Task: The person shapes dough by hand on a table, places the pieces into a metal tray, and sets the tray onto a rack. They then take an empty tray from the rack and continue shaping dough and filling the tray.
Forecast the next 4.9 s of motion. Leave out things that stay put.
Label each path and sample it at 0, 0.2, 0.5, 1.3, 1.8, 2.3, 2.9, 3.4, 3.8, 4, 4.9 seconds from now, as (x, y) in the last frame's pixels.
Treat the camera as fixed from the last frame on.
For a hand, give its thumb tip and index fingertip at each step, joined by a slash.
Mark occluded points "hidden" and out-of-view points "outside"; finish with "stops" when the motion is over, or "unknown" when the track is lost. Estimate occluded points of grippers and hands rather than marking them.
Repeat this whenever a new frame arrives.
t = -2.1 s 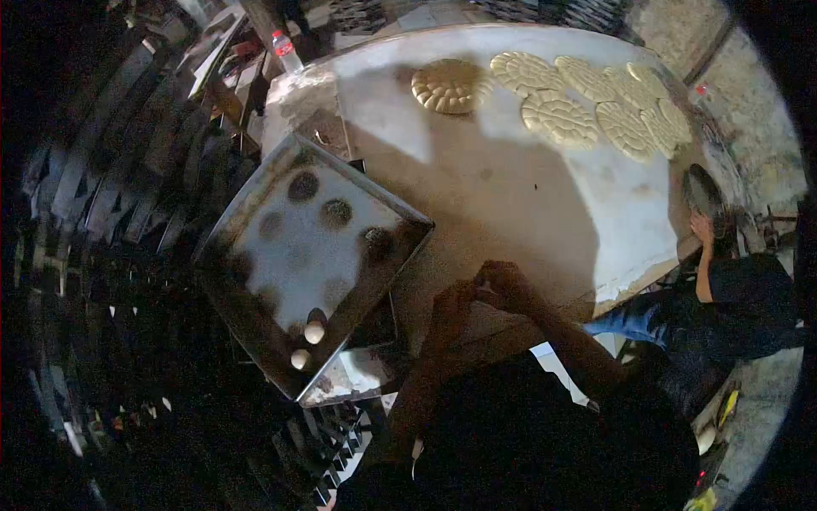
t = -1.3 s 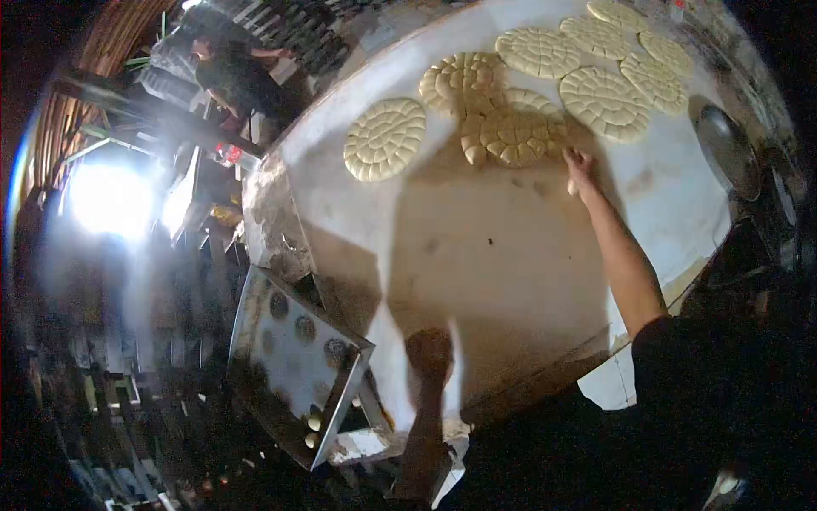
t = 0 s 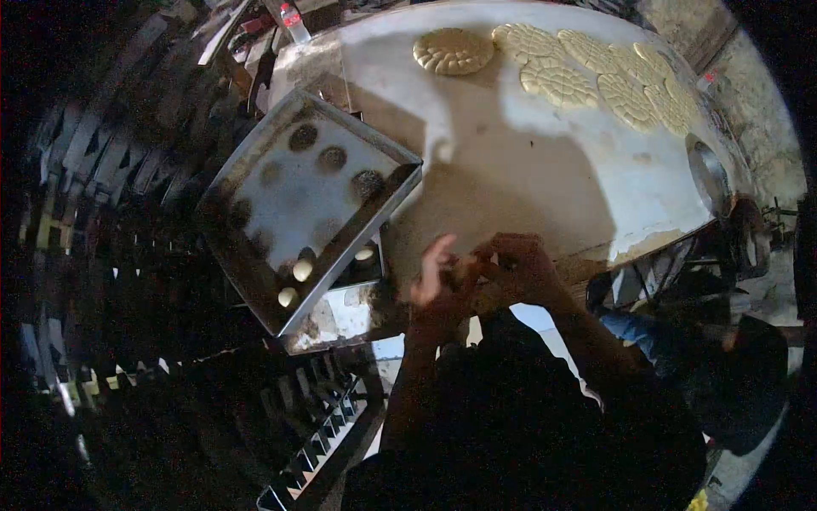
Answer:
left hand: (474, 272)/(455, 241) (466, 283)/(448, 253) (508, 250)/(507, 235) (519, 203)/(498, 194) (485, 207)/(479, 201) (487, 200)/(483, 190) (317, 243)/(295, 221) (326, 248)/(299, 226) (413, 212)/(390, 207) (552, 173)/(539, 155) (469, 155)/(459, 147)
right hand: (482, 264)/(483, 250) (471, 278)/(475, 269) (511, 244)/(507, 237) (579, 209)/(580, 204) (548, 200)/(551, 189) (552, 181)/(554, 178) (555, 187)/(559, 187) (334, 229)/(331, 215) (546, 185)/(550, 182) (601, 197)/(604, 200) (619, 191)/(616, 197)

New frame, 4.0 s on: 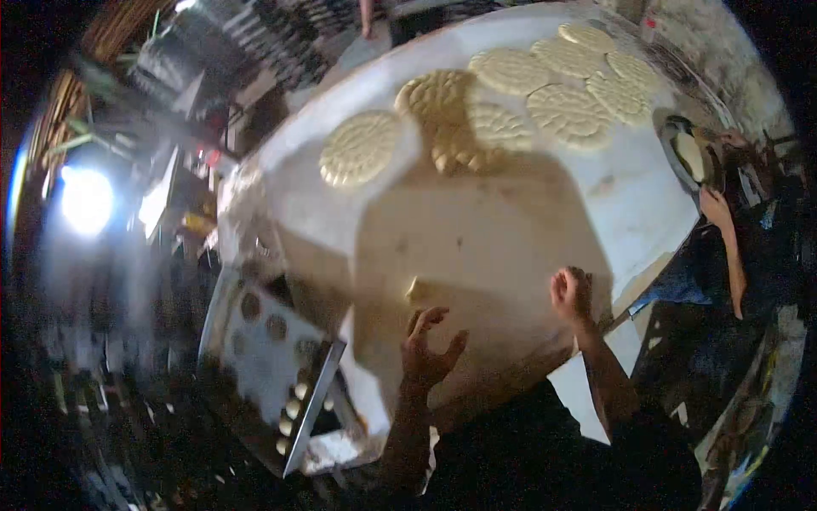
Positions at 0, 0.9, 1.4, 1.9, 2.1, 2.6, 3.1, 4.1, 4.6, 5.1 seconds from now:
dough ball: hidden (389, 291) hidden hidden hidden hidden hidden (308, 370) stops
left hand: (456, 323)/(437, 305) (391, 289)/(380, 283) (416, 395)/(406, 383) (452, 336)/(432, 326) (464, 365)/(468, 356) (449, 354)/(446, 344) (451, 368)/(446, 357) (329, 325)/(303, 318) (450, 166)/(445, 173) (472, 218)/(453, 221)
right hand: (551, 279)/(556, 280) (568, 270)/(569, 274) (455, 373)/(462, 355) (525, 275)/(536, 267) (528, 314)/(530, 303) (534, 283)/(535, 278) (519, 281)/(523, 276) (500, 287)/(510, 287) (572, 263)/(580, 270) (571, 263)/(577, 270)

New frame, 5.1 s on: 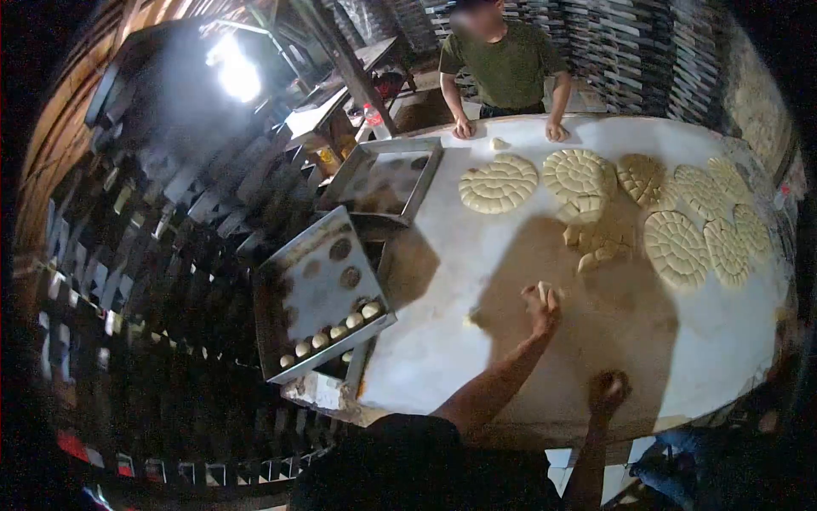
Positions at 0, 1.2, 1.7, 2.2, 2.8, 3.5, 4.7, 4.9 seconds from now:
dough ball: (544, 291) hidden hidden hidden hidden (283, 344) stops
dough ball: hidden hidden hidden hidden (363, 342) (297, 333) stops
dough ball: hidden hidden hidden hidden hidden hidden (463, 392) (423, 402)
left hand: (551, 289)/(535, 283) (485, 358)/(477, 344) (472, 350)/(466, 352) (459, 353)/(459, 347) (279, 344)/(279, 340) (481, 340)/(476, 321) (469, 407)/(476, 394) (423, 400)/(428, 392)
right hand: (603, 371)/(605, 381) (558, 354)/(565, 353) (557, 345)/(564, 337) (568, 315)/(574, 321) (323, 339)/(329, 321) (565, 355)/(571, 358) (479, 395)/(483, 389) (455, 418)/(457, 412)

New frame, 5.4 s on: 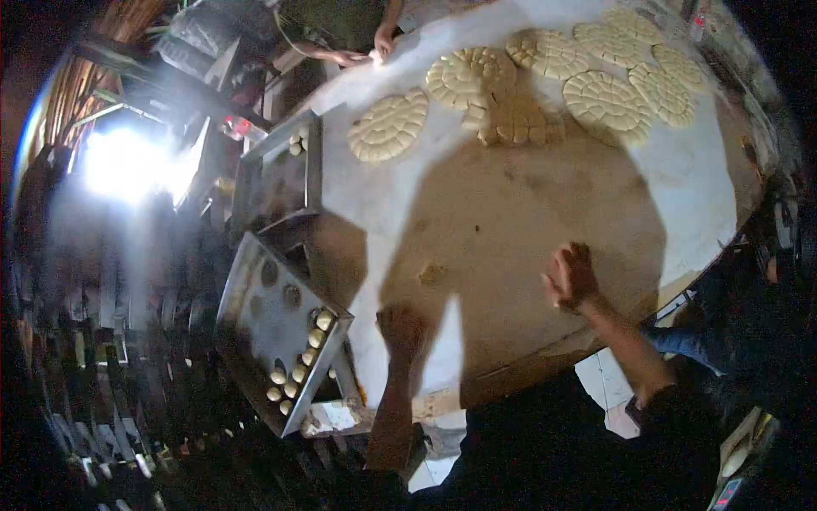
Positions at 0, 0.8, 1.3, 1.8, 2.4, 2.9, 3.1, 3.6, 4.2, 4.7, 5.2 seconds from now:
dough ball: hidden hidden hidden hidden hidden hidden (397, 185) (416, 342) hidden hidden hidden
left hand: (425, 320)/(419, 318) (450, 342)/(447, 339) (443, 354)/(440, 340) (297, 359)/(291, 347) (441, 247)/(432, 214) (451, 125)/(456, 121) (406, 167)/(409, 166) (427, 352)/(424, 337) (411, 348)/(395, 342) (421, 332)/(414, 328) (401, 326)/(399, 320)
right hand: (543, 282)/(557, 267) (536, 283)/(537, 276) (515, 279)/(520, 277) (270, 364)/(264, 355) (534, 256)/(541, 259) (602, 221)/(607, 225) (605, 216)/(610, 226) (424, 352)/(433, 334) (539, 301)/(549, 291) (541, 277)/(543, 272) (533, 257)/(539, 253)

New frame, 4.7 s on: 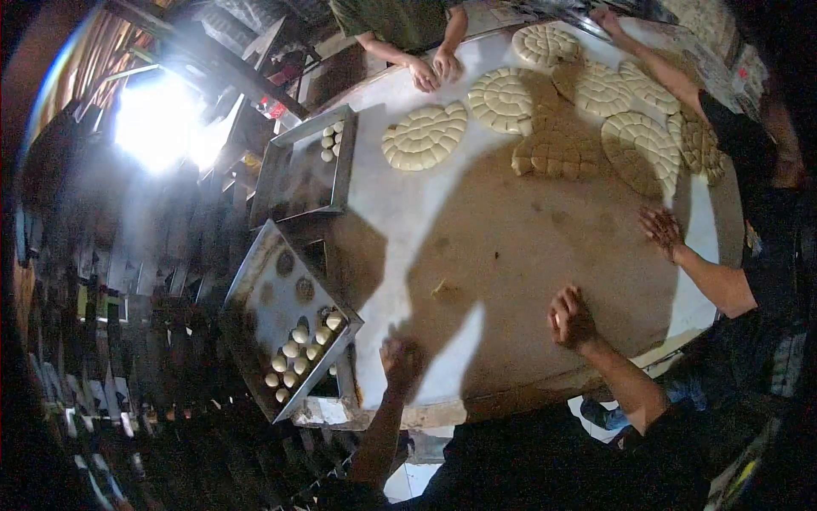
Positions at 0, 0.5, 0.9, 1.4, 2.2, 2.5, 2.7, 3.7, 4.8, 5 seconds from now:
left hand: (425, 346)/(420, 341) (407, 337)/(405, 330) (439, 380)/(440, 366) (313, 323)/(302, 300) (513, 165)/(513, 165) (510, 153)/(503, 153) (455, 192)/(459, 193) (429, 351)/(414, 336) (439, 320)/(436, 314) (451, 362)/(453, 351)
right hand: (549, 314)/(552, 309) (545, 293)/(551, 290) (528, 314)/(535, 310) (299, 329)/(295, 317) (584, 316)/(590, 319) (589, 306)/(595, 311) (587, 306)/(592, 310) (558, 333)/(573, 327) (523, 271)/(526, 269) (512, 315)/(517, 310)

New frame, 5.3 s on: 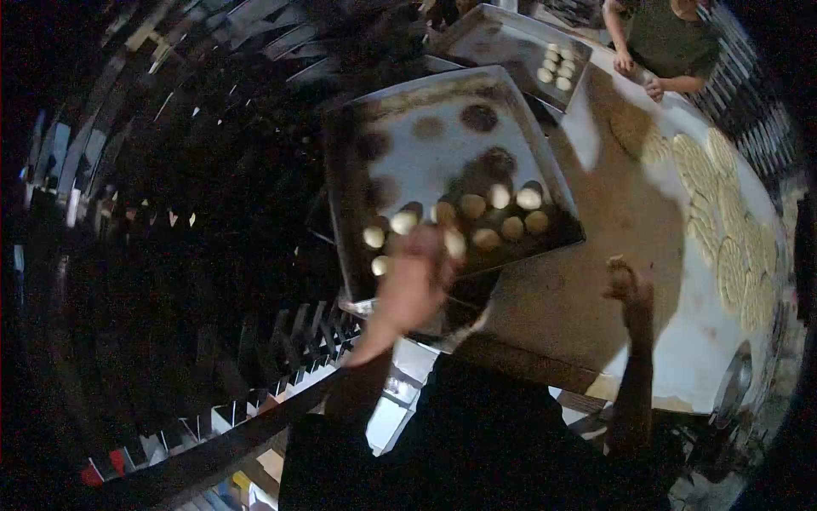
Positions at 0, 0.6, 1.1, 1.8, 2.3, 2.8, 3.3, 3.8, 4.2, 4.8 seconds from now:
dough ball: (620, 277) (401, 194) stops
dough ball: hidden hidden hidden (651, 311) (523, 295) hidden hidden hidden (524, 269) (469, 174)
dough ball: hidden hidden hidden hidden (643, 343) hidden hidden hidden (630, 298) (505, 170)
left hand: (450, 261)/(449, 241) (445, 234)/(428, 200) (686, 237)/(680, 238) (650, 313)/(643, 299) (535, 304)/(532, 298) (585, 299)/(581, 293) (583, 280)/(581, 275) (586, 285)/(586, 272) (519, 270)/(519, 244) (588, 258)/(597, 209)
right hand: (618, 274)/(610, 274) (554, 247)/(559, 235) (686, 357)/(688, 360) (660, 338)/(656, 340) (634, 344)/(635, 338) (616, 314)/(622, 308) (608, 303)/(612, 296) (627, 281)/(631, 279) (629, 288)/(622, 285) (604, 219)/(611, 218)

